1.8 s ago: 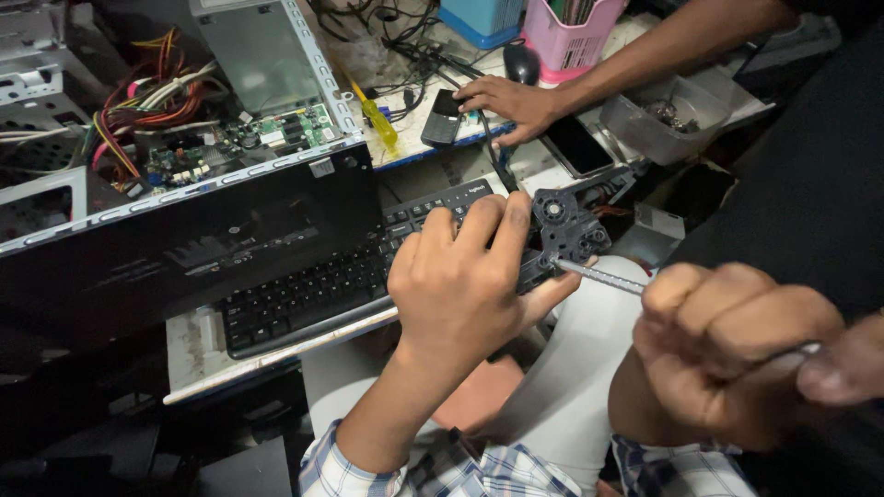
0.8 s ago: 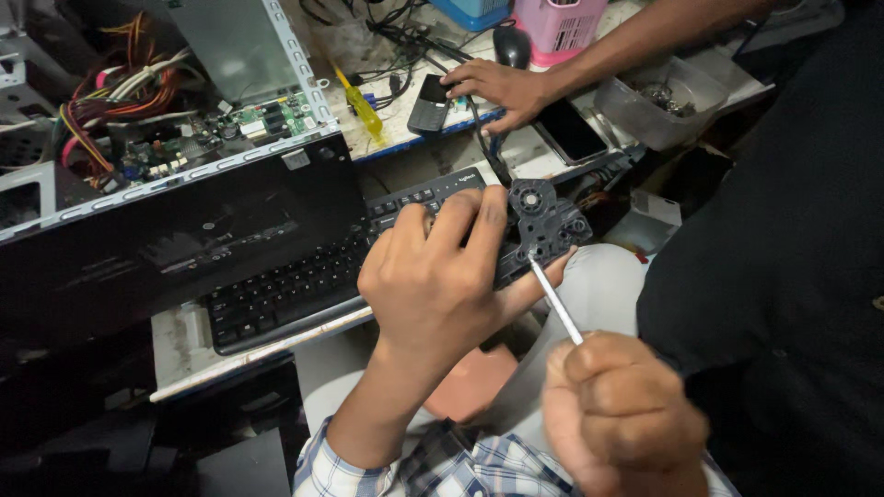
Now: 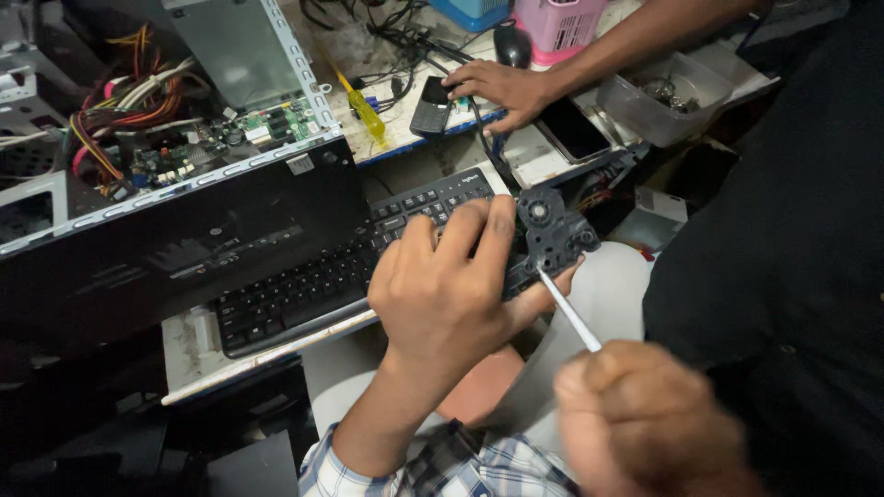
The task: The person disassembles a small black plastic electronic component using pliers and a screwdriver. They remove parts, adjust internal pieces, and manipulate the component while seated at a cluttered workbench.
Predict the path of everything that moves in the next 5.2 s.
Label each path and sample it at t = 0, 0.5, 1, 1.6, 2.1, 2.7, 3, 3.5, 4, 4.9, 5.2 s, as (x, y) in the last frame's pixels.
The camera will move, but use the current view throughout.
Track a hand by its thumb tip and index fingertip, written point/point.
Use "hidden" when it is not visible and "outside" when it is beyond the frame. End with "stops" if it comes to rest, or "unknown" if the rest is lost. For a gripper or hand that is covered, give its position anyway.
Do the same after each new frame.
black plastic component: (544, 237) (534, 223) (530, 221) (529, 218) (530, 219) (538, 218) (536, 220) (539, 221) (532, 217) (534, 227) (530, 224)
silver metal screwdriver: (608, 362) (587, 353) (547, 352) (545, 352) (541, 355) (496, 364) (535, 360) (683, 344) (667, 149) (555, 151) (555, 143)
left hand: (572, 262)/(498, 198) (564, 248)/(488, 191) (566, 236)/(485, 186) (565, 233)/(483, 185) (565, 233)/(484, 186) (543, 229)/(489, 186) (570, 233)/(490, 184) (571, 253)/(494, 186) (567, 239)/(492, 188) stops
right hand: (627, 447)/(640, 452) (596, 455)/(610, 446) (521, 432)/(544, 437) (495, 430)/(553, 442) (501, 439)/(543, 445) (428, 481)/(448, 434) (456, 455)/(519, 449) (781, 449)/(720, 412) (849, 62)/(735, 116) (503, 57)/(490, 50) (563, 25)/(527, 67)

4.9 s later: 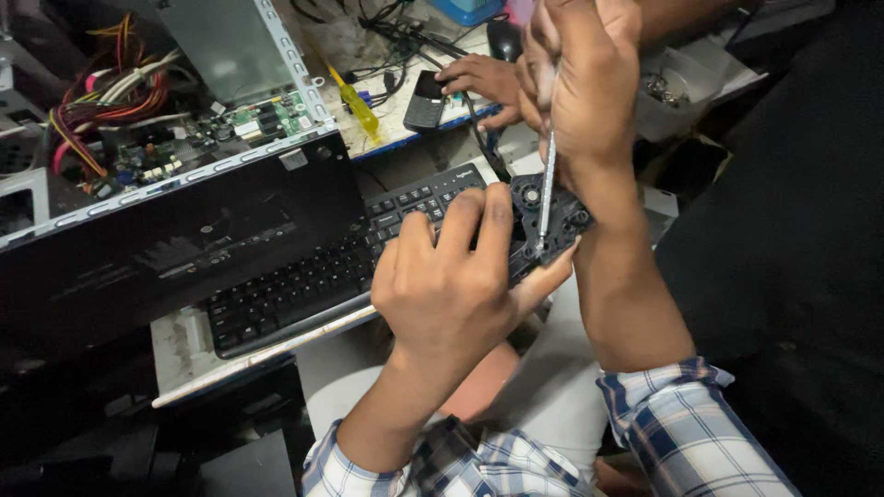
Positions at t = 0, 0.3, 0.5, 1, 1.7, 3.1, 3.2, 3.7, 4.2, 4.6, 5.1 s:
black plastic component: (533, 224) (530, 222) (531, 222) (540, 226) (542, 221) (510, 184) (509, 184) (509, 179) stops
silver metal screwdriver: (551, 145) (552, 136) (555, 135) (690, 188) (692, 313) (532, 338) (526, 342) (631, 256) (585, 308) (549, 322) (538, 325)
left hand: (572, 238)/(491, 188) (572, 235)/(487, 187) (570, 239)/(490, 184) (571, 253)/(495, 190) (576, 258)/(492, 183) (556, 201)/(467, 151) (554, 202)/(466, 152) (547, 211)/(464, 145) (550, 196)/(463, 142) stops
right hand: (497, 49)/(484, 43) (558, 16)/(521, 60) (591, 1)/(558, 60) (860, 140)/(756, 164) (738, 372)/(743, 371) (501, 464)/(516, 401) (489, 462)/(510, 413) (771, 373)/(673, 313) (686, 458)/(609, 371) outside/(554, 388) (518, 447)/(546, 393)

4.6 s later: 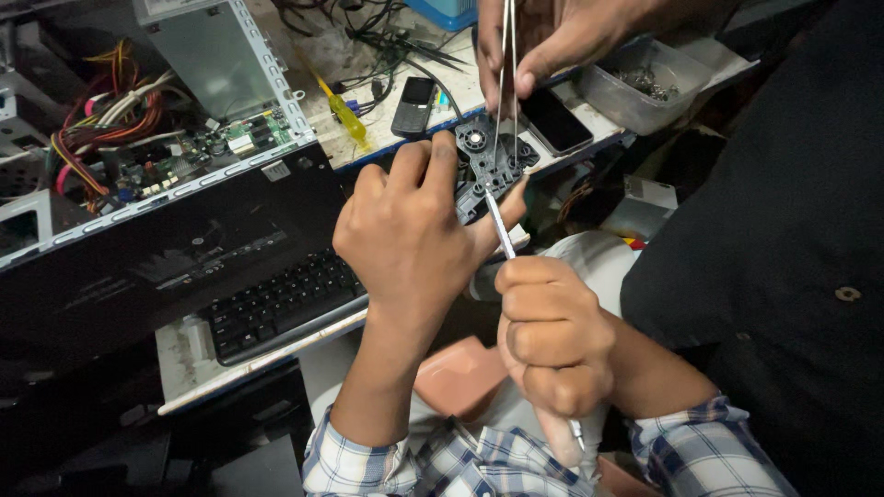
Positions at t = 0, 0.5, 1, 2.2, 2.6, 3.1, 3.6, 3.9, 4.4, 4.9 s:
black plastic component: (483, 166) (482, 164) (483, 168) (488, 172) (485, 167) (484, 172) (490, 164) (497, 177) stops
silver metal screwdriver: (526, 301) (516, 304) (513, 309) (614, 265) (536, 306) (522, 309) (502, 300) (523, 316) (667, 273) (656, 277)
left hand: (528, 181)/(440, 136) (526, 184)/(440, 133) (526, 189)/(438, 140) (529, 198)/(444, 140) (529, 189)/(443, 136) (531, 190)/(442, 138) (532, 184)/(445, 138) (536, 197)/(449, 146) (535, 203)/(456, 148) (540, 219)/(458, 153)
right hand: (584, 462)/(534, 364) (496, 417)/(525, 368) (500, 402)/(527, 370) (764, 384)/(651, 318) (597, 461)/(547, 367) (532, 452)/(526, 366) (476, 376)/(517, 363) (490, 419)/(515, 386) (800, 424)/(710, 344) (832, 387)/(714, 330)

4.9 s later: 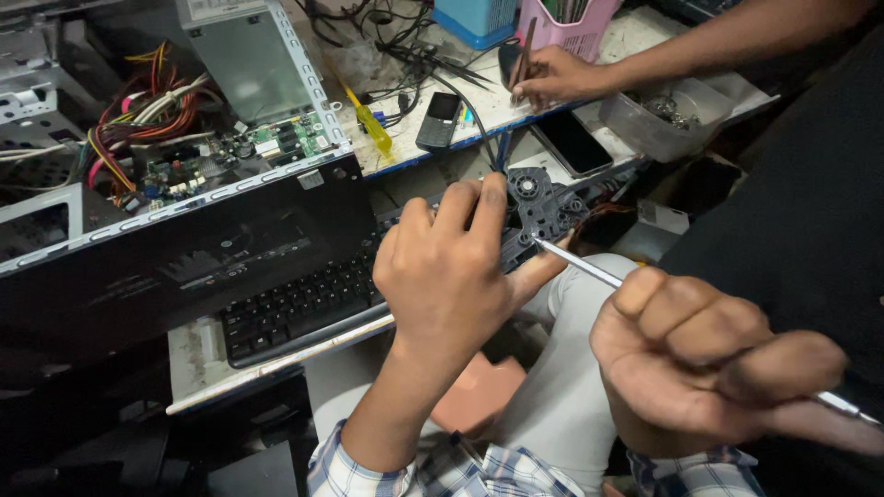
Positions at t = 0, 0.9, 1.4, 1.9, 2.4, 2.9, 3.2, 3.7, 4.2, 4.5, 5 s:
black plastic component: (533, 211) (526, 211) (530, 205) (532, 211) (537, 215) (523, 208) (523, 203) (526, 216) (529, 234) (538, 236) (563, 296)
silver metal screwdriver: (677, 315) (583, 338) (557, 343) (554, 359) (685, 263) (591, 340) (553, 340) (639, 329) (595, 252) (578, 223) (559, 190)
left hand: (568, 251)/(492, 181) (561, 236)/(485, 176) (568, 234)/(488, 175) (567, 238)/(489, 179) (564, 257)/(498, 184) (561, 231)/(483, 175) (565, 230)/(479, 176) (560, 243)/(485, 181) (567, 250)/(492, 186) (575, 258)/(501, 193) (600, 328)/(527, 255)
right hand: (853, 440)/(735, 374) (542, 372)/(621, 405) (525, 408)/(591, 418) (524, 418)/(574, 423) outside/(737, 317) (635, 452)/(612, 397) (582, 496)/(565, 407) outside/(678, 431) (629, 168)/(610, 171) (637, 162)/(620, 161) (570, 198)/(574, 188)

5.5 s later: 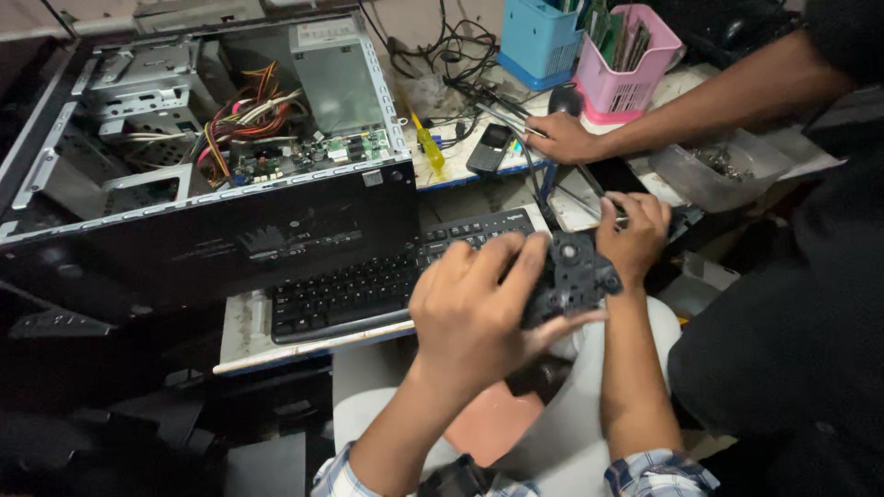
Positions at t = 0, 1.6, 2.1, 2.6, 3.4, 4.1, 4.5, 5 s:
black plastic component: (566, 279) (550, 265) (545, 229) (543, 224) (545, 236) (558, 290) (550, 287) (559, 263)
silver metal screwdriver: (583, 206) (605, 196) stops
metal tweezers: (508, 120) (508, 120) (508, 120) (508, 120) (508, 120) (508, 120) (510, 112) (528, 121)
left hand: (597, 309)/(541, 238) (583, 279)/(527, 216) (546, 265)/(512, 200) (560, 258)/(518, 189) (574, 254)/(524, 193) (584, 315)/(537, 248) (572, 312)/(524, 252) (586, 286)/(538, 220)
right hand: (601, 201)/(604, 195) (630, 150)/(626, 153) unknown

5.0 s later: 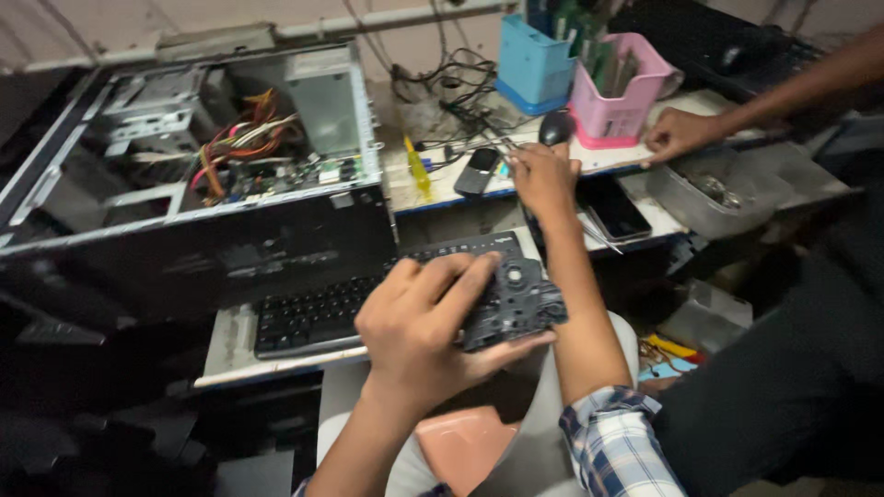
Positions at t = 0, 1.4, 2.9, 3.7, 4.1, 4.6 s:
black plastic component: (511, 304) (505, 253) (507, 248) (517, 242) (517, 249) (522, 248)
metal tweezers: (503, 145) (567, 290) (663, 268) (708, 284) (682, 285) (621, 294)
left hand: (540, 329)/(488, 259) (529, 283)/(475, 216) (533, 270)/(486, 207) (545, 280)/(487, 209) (522, 272)/(502, 205) (543, 276)/(490, 209)
right hand: (511, 163)/(511, 157) (590, 292)/(636, 262) (549, 274)/(614, 272) (567, 277)/(638, 278) (541, 274)/(611, 275) (548, 272)/(614, 276)

